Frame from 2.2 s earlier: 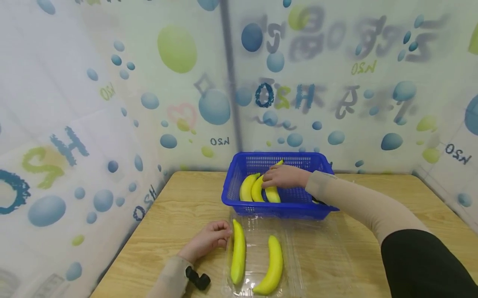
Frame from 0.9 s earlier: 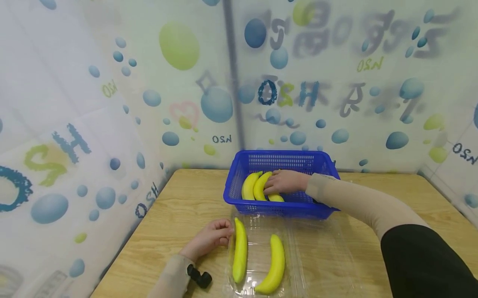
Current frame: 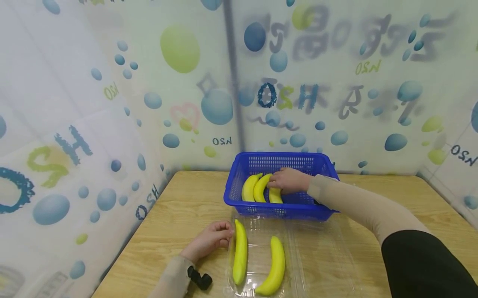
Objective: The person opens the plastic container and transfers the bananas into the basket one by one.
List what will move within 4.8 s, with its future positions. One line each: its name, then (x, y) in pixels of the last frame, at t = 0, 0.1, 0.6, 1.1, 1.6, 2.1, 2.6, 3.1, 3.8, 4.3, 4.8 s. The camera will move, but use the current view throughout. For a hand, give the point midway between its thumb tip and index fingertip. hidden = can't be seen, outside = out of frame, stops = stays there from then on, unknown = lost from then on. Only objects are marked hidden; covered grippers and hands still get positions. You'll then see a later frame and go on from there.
right hand: (270, 190) (272, 189) (281, 189) (281, 200) (281, 201) (278, 184) (281, 189) (289, 210) (292, 210) (292, 209) (283, 219)

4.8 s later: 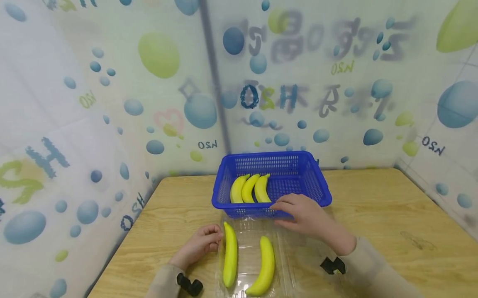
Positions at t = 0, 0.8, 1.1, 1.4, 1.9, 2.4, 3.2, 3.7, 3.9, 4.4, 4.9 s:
yellow banana: (267, 267) (266, 268) (266, 269) (265, 270) (266, 269) (265, 270) (263, 266) (262, 264) (262, 264) (259, 260) (255, 261)
right hand: (270, 218) (257, 274) (257, 279) (257, 281) (259, 281) (260, 281) (259, 273) (254, 269) (254, 269) (249, 268) (249, 265)

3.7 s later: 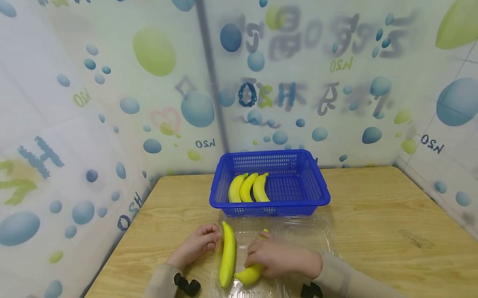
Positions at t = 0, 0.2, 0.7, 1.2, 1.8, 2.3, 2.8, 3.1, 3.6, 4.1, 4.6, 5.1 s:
yellow banana: (260, 263) (260, 263) (257, 260) (254, 261) (253, 261) (253, 262) (252, 263) (251, 263) (248, 263) (248, 262) (249, 259) (251, 252)
right hand: (252, 269) (252, 270) (247, 269) (247, 265) (245, 266) (247, 265) (248, 265) (246, 265) (244, 264) (244, 262) (244, 258) (248, 251)

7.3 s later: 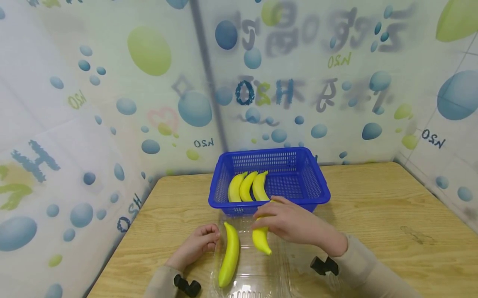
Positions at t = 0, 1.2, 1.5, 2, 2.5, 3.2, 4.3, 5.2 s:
yellow banana: (260, 229) (261, 220) (263, 216) (264, 209) (266, 196) (270, 178) (264, 166) (264, 165)
right hand: (257, 228) (259, 219) (261, 217) (262, 208) (263, 196) (267, 179) (259, 167) (258, 168)

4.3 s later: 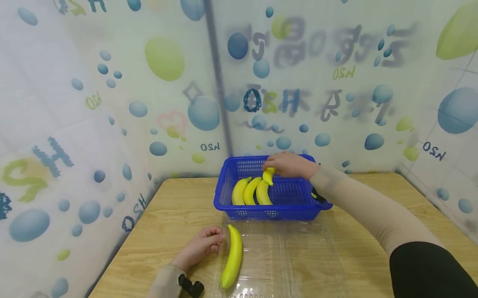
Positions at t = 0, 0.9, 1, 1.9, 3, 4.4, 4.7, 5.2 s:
yellow banana: (270, 171) (269, 170) (269, 169) (273, 175) (275, 183) (280, 182) stops
right hand: (264, 172) (263, 173) (263, 172) (268, 176) (270, 183) (268, 175) (260, 177) (240, 210)

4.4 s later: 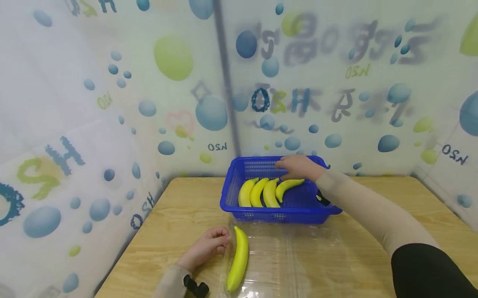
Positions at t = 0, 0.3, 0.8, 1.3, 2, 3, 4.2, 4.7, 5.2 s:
right hand: (275, 176) (268, 178) (247, 212) (235, 265) (236, 268) (237, 265) stops

